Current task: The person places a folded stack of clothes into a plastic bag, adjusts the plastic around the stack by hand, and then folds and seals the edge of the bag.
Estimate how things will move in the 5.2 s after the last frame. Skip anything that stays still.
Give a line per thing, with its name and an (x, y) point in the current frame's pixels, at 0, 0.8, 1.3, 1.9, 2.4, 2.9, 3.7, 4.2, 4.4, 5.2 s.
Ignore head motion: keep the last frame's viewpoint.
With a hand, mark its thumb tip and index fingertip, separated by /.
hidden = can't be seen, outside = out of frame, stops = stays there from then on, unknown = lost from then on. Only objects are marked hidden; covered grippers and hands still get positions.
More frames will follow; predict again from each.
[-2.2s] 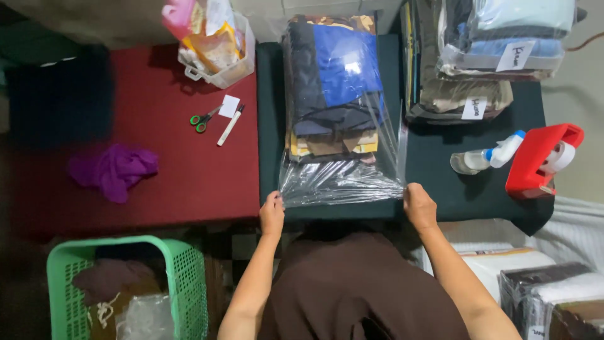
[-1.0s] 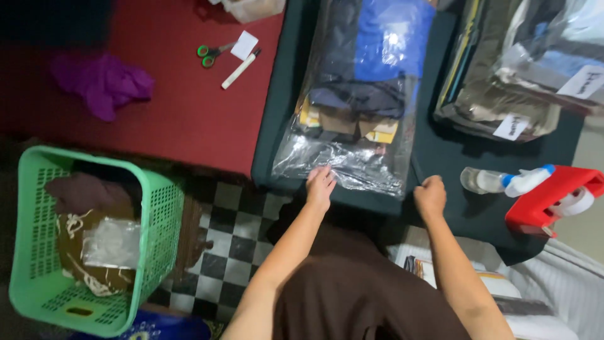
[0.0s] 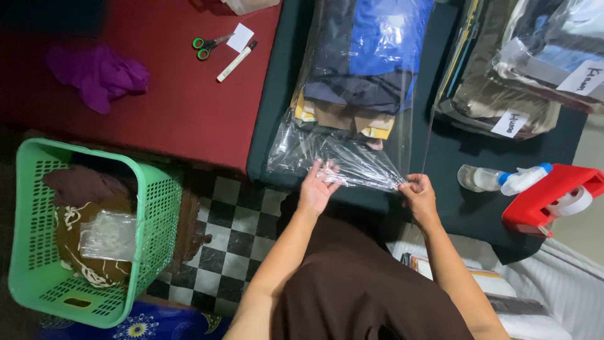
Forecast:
strip of clear tape: (429, 137) (367, 169) (361, 171) (359, 175) (364, 176) (364, 178) (359, 178) (356, 177) stops
left hand: (314, 166)/(322, 158) (330, 168)/(332, 162) (329, 170)/(333, 163) (325, 165)/(335, 162) (326, 165)/(336, 162) (328, 167)/(335, 164) (325, 167)/(331, 167) stops
right hand: (401, 184)/(408, 177) (372, 183)/(368, 164) (367, 180)/(361, 166) (366, 182)/(360, 168) (420, 185)/(416, 184) (413, 183)/(410, 182) (400, 203)/(407, 187) (397, 191)/(400, 187) (398, 189)/(402, 187) (398, 179)/(397, 173)

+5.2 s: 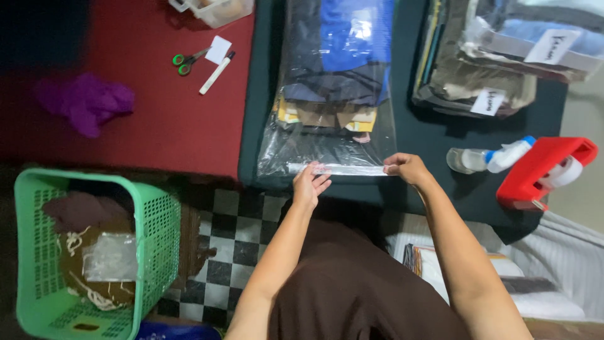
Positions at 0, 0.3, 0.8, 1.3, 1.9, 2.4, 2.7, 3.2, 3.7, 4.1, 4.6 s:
left hand: (310, 165)/(316, 163) (310, 169)/(318, 162) (314, 168)/(312, 161) (314, 165)/(312, 160) (315, 163)/(310, 161) (312, 162)/(309, 161) (311, 163)/(309, 160) (309, 159)/(309, 160) (310, 159)/(309, 160) (310, 158)/(309, 158) (310, 157)/(307, 154)

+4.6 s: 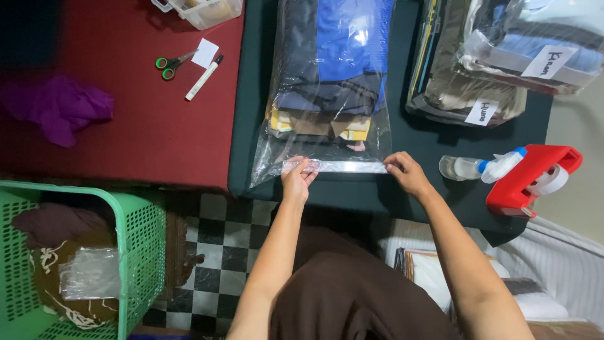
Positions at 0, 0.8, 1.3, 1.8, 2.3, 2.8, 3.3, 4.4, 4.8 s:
clear plastic bag of folded clothes: (328, 83) (326, 81) (329, 82) (327, 81) (329, 81) (331, 81) (330, 80) (333, 65) (331, 67)
left hand: (305, 160)/(301, 157) (304, 162)/(300, 160) (298, 161)/(298, 160) (278, 187)/(271, 177) (258, 168)/(261, 166) (226, 163)/(237, 156) (299, 178)/(304, 168) (281, 162)/(286, 159) (280, 155)/(282, 152)
right hand: (387, 168)/(386, 164) (372, 176)/(356, 163) (372, 178)/(354, 164) (372, 177)/(355, 164) (373, 177)/(356, 165) (373, 179)/(354, 165) (374, 176)/(357, 165) (381, 174)/(371, 160) (370, 172)/(370, 160)

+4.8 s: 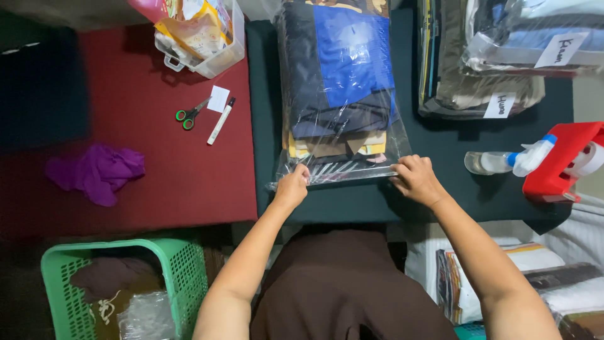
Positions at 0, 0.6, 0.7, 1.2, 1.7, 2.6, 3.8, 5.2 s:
left hand: (304, 178)/(306, 174) (300, 177)/(300, 171) (301, 177)/(301, 173) (285, 180)/(287, 174) (319, 183)/(323, 174) (311, 178)/(318, 171) (286, 176)/(290, 168) (313, 176)/(319, 165)
right hand: (394, 180)/(391, 169) (398, 178)/(389, 169) (397, 178)/(389, 170) (398, 178)/(388, 169) (399, 180)/(392, 170) (405, 175)/(396, 164) (399, 173)/(393, 161) (402, 169)/(394, 158)

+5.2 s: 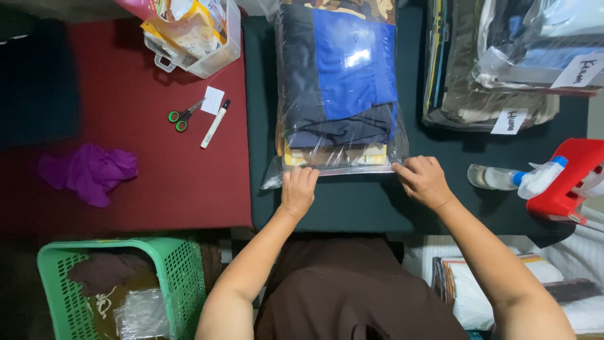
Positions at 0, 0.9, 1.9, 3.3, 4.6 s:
clear plastic bag of folded clothes: (339, 89) (340, 87) (340, 88) (342, 105) (348, 109)
left hand: (310, 181)/(316, 171) (305, 173)/(309, 162) (305, 182)/(313, 170) (306, 185)/(314, 175) (316, 192)/(321, 182)
right hand: (403, 177)/(394, 166) (407, 170)/(399, 162) (406, 170)/(399, 162) (401, 186)/(393, 178) (401, 200)/(401, 184)

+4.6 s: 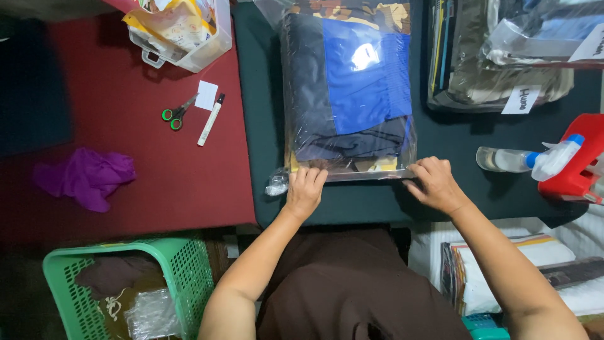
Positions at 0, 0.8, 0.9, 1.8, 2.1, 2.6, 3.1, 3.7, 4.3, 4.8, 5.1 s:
clear plastic bag of folded clothes: (349, 92) (344, 93) (345, 93) (346, 92) (346, 91) (346, 91) (346, 92) (347, 96) (346, 97) (350, 104) (350, 104)
left hand: (320, 181)/(325, 170) (325, 187)/(328, 182) (326, 187)/(329, 182) (315, 187)/(322, 179) (313, 183)/(319, 176) (312, 185)/(319, 180) (303, 181)/(311, 174) (313, 191)/(314, 188) (320, 197)/(325, 195) (328, 209)/(329, 206) (323, 211)/(329, 205)
right hand: (408, 184)/(408, 168) (418, 186)/(410, 178) (416, 186)/(410, 179) (409, 187)/(408, 177) (407, 188)/(408, 176) (415, 186)/(411, 179) (422, 182)/(418, 175) (422, 188)/(418, 180) (419, 196)/(421, 191) (419, 207)/(419, 195) (422, 207)/(422, 202)

